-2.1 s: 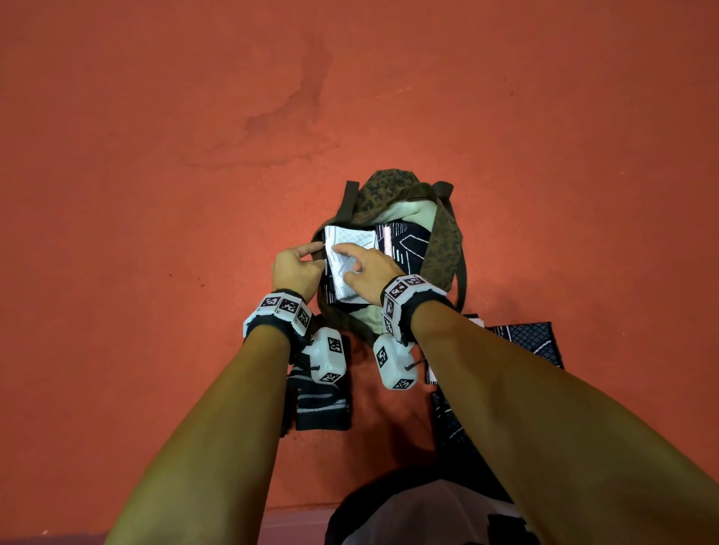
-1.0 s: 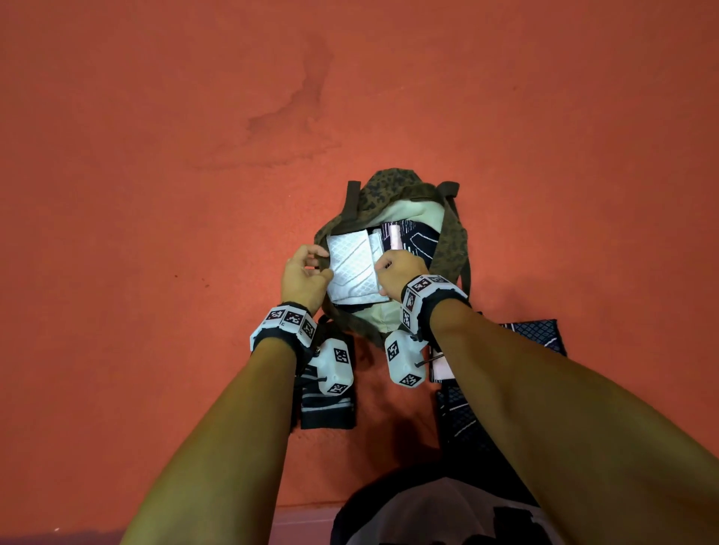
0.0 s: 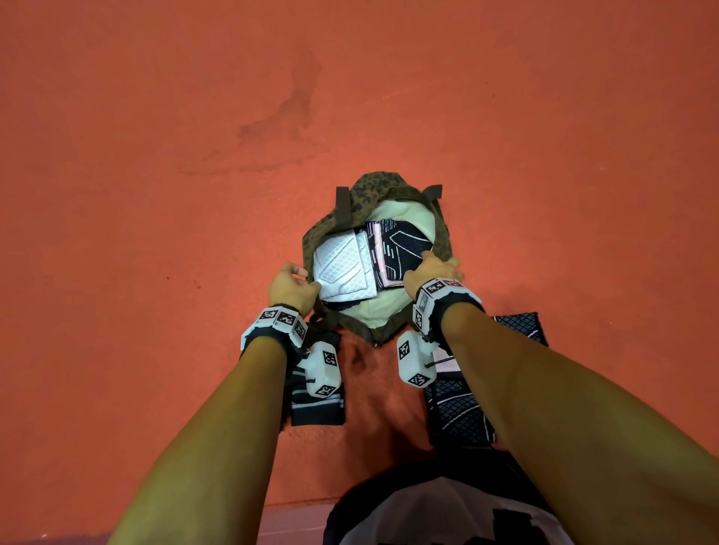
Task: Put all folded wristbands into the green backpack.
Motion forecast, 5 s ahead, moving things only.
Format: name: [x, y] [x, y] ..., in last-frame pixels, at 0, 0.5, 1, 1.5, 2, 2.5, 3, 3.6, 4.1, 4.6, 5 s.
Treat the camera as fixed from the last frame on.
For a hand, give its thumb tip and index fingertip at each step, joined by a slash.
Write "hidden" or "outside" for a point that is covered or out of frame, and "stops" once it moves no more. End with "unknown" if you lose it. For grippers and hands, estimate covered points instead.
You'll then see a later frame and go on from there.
green leopard-print backpack: [379, 255] [380, 255] [383, 235] [389, 264] [374, 276] [371, 262] stops
dark patterned folded wristband stack: [458, 409] [458, 409] [458, 409] [458, 409] [458, 409] [458, 409] [454, 409] [452, 409] [447, 365] [442, 348] [445, 348]
left hand: [313, 285]/[307, 277] [322, 279]/[318, 270] [325, 242]/[327, 232] [324, 282]/[323, 274] [338, 299]/[344, 293] [406, 352]/[412, 353] [426, 398]/[424, 388] [438, 407]/[442, 397] [438, 359]/[430, 348] [435, 344]/[419, 334] [444, 346]/[427, 338]
right hand: [415, 278]/[424, 262] [407, 259]/[404, 252] [439, 217]/[421, 200] [454, 252]/[452, 236] [445, 291]/[440, 255] [479, 359]/[476, 340] [476, 398]/[481, 405] [475, 409]/[479, 412] [474, 364]/[478, 361] [468, 348]/[471, 354] [468, 348]/[470, 355]

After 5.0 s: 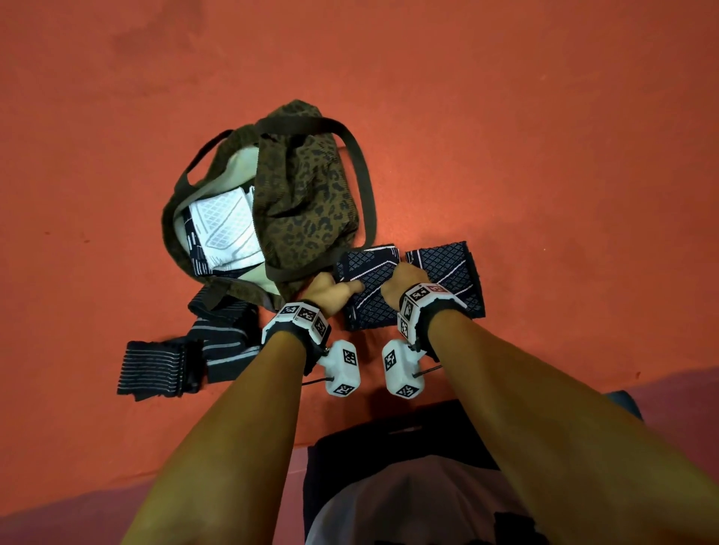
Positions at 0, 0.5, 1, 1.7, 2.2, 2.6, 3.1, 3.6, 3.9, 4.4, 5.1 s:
green leopard-print backpack: [270, 202] [270, 202] [270, 202] [270, 202] [270, 202] [270, 202] [270, 202] [270, 177] [273, 181] [269, 183] [275, 184]
dark patterned folded wristband stack: [370, 288] [370, 279] [281, 247] [157, 236] [177, 222] [175, 217] [182, 216] [195, 218] [188, 221] [172, 225] [174, 224]
left hand: [366, 285]/[354, 279] [367, 274]/[364, 264] [280, 237]/[285, 228] [167, 223]/[177, 222] [184, 219]/[193, 220] [177, 215]/[190, 217] [184, 216]/[197, 217] [193, 216]/[202, 216] [187, 219]/[202, 219] [171, 224]/[183, 225] [173, 223]/[189, 225]
right hand: [388, 284]/[392, 291] [393, 272]/[404, 261] [332, 233]/[341, 219] [220, 229]/[227, 214] [226, 226]/[232, 213] [230, 221]/[235, 194] [241, 224]/[238, 225] [274, 214]/[268, 202] [263, 230]/[252, 233] [249, 240]/[241, 241] [250, 243]/[243, 241]

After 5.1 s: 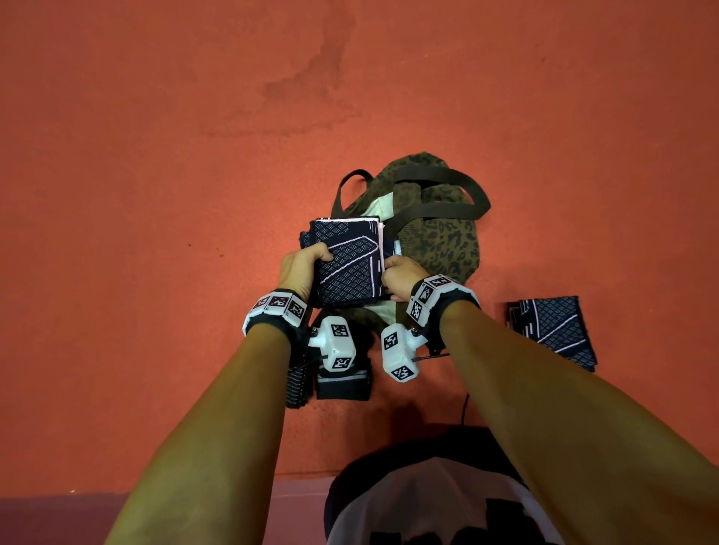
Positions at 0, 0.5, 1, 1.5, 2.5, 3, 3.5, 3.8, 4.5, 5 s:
green leopard-print backpack: [413, 228] [412, 228] [414, 226] [408, 227] [415, 237] [412, 237] [405, 239] [407, 237] [421, 241] [429, 249]
dark patterned folded wristband stack: [346, 262] [340, 264] [346, 273] [338, 280] [370, 261] [372, 253] [470, 256] stops
left hand: [333, 258]/[336, 258] [328, 260]/[331, 260] [329, 258]/[332, 258] [320, 264]/[322, 263] [351, 250]/[352, 249] [355, 247]/[351, 244] [326, 260]/[334, 255] [331, 252]/[329, 250] [363, 207]/[364, 205] [374, 224]/[383, 216]
right hand: [384, 279]/[374, 275] [382, 273]/[376, 251] [391, 262]/[397, 258] [388, 269]/[378, 253] [432, 256]/[427, 251] [428, 234]/[424, 233] [415, 240]/[413, 230] [421, 236]/[419, 225] [457, 214]/[488, 220] [500, 215]/[498, 242]

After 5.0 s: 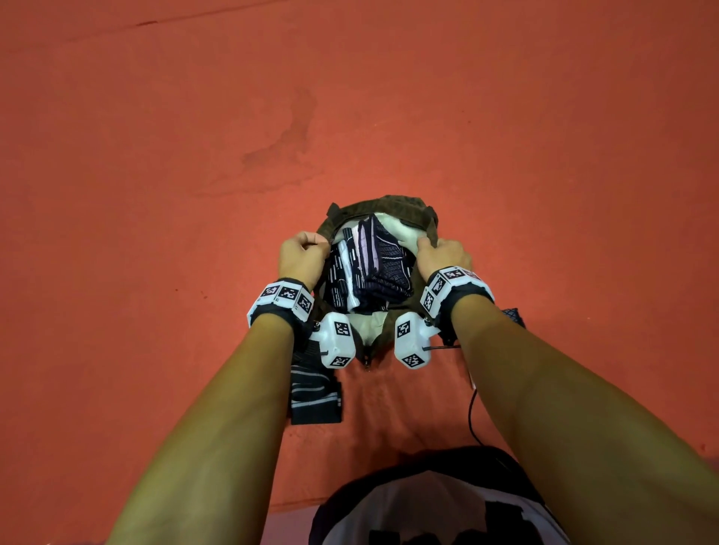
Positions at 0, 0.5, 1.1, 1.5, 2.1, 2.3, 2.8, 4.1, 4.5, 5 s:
green leopard-print backpack: [376, 272] [381, 271] [378, 275] [374, 278] [388, 248] [385, 242] [383, 259] [385, 260] [388, 251] [390, 261]
left hand: [323, 253]/[329, 244] [331, 258]/[340, 246] [328, 275]/[339, 263] [324, 281]/[332, 267] [342, 210]/[356, 194] [334, 209]/[348, 192] [328, 232]/[349, 219] [349, 242]/[361, 215] [339, 232]/[354, 198] [348, 252]/[358, 217]
right hand: [426, 238]/[427, 260] [430, 246]/[433, 263] [427, 283]/[441, 282] [412, 283]/[421, 264] [451, 218]/[460, 198] [448, 215]/[462, 191] [448, 221]/[447, 221] [440, 245]/[448, 239] [454, 231]/[460, 224] [417, 294]/[420, 302]

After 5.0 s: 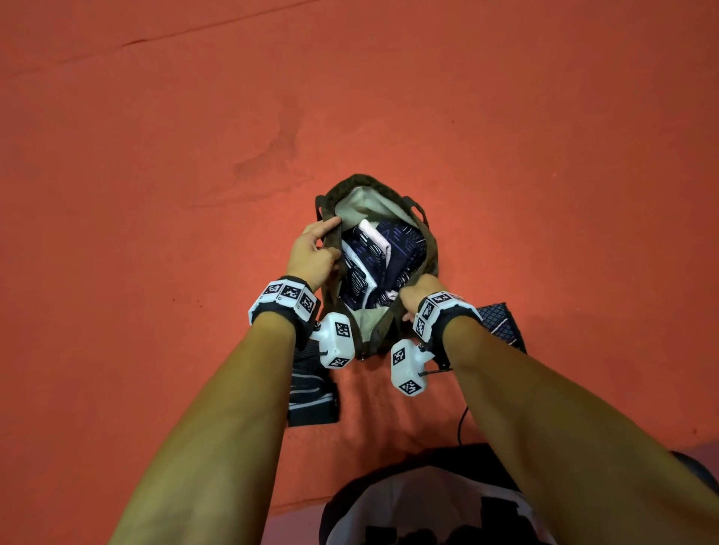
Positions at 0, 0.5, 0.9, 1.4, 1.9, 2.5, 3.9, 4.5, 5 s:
dark patterned folded wristband stack with white underside: [499, 328] [499, 328] [499, 328] [499, 328] [492, 339] [498, 336] [464, 241] [350, 231] [333, 253]
left hand: [332, 255]/[341, 221] [329, 259]/[333, 227] [341, 269]/[341, 238] [381, 289]/[384, 266] [417, 305]/[419, 294] [472, 326]/[455, 317] [452, 244]/[442, 238] [343, 236]/[334, 233] [324, 254]/[317, 252]
right hand: [403, 293]/[406, 300] [444, 255]/[449, 264] [428, 283]/[442, 277] [437, 295]/[441, 299] [475, 316]/[480, 321] [499, 322]/[519, 321] [467, 235]/[474, 238] [356, 225]/[365, 229] [347, 260]/[359, 257]

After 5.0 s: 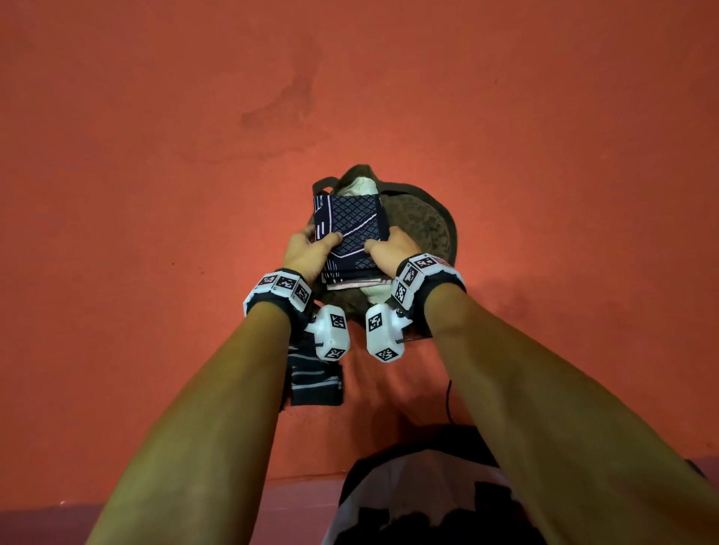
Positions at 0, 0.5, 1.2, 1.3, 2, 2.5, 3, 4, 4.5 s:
green leopard-print backpack: [388, 247] [388, 247] [394, 250] [395, 248] [386, 250] [384, 256] [378, 261] stops
dark patterned folded wristband stack with white underside: [352, 237] [375, 234] [374, 196] [379, 207] [375, 234] [370, 251] [380, 263] [361, 282] [361, 288]
left hand: [340, 234]/[331, 230] [364, 229]/[350, 220] [360, 195]/[351, 193] [365, 202]/[356, 199] [370, 244]/[347, 221] [362, 264]/[338, 229] [360, 295]/[360, 267] [352, 290]/[357, 262] [333, 278]/[310, 279]
right hand: [365, 243]/[378, 240] [406, 231]/[423, 238] [423, 239]/[445, 231] [423, 242]/[442, 235] [416, 270]/[417, 278] [411, 280]/[415, 281] [414, 270]/[415, 272] [382, 276]/[363, 246] [373, 284]/[370, 260]

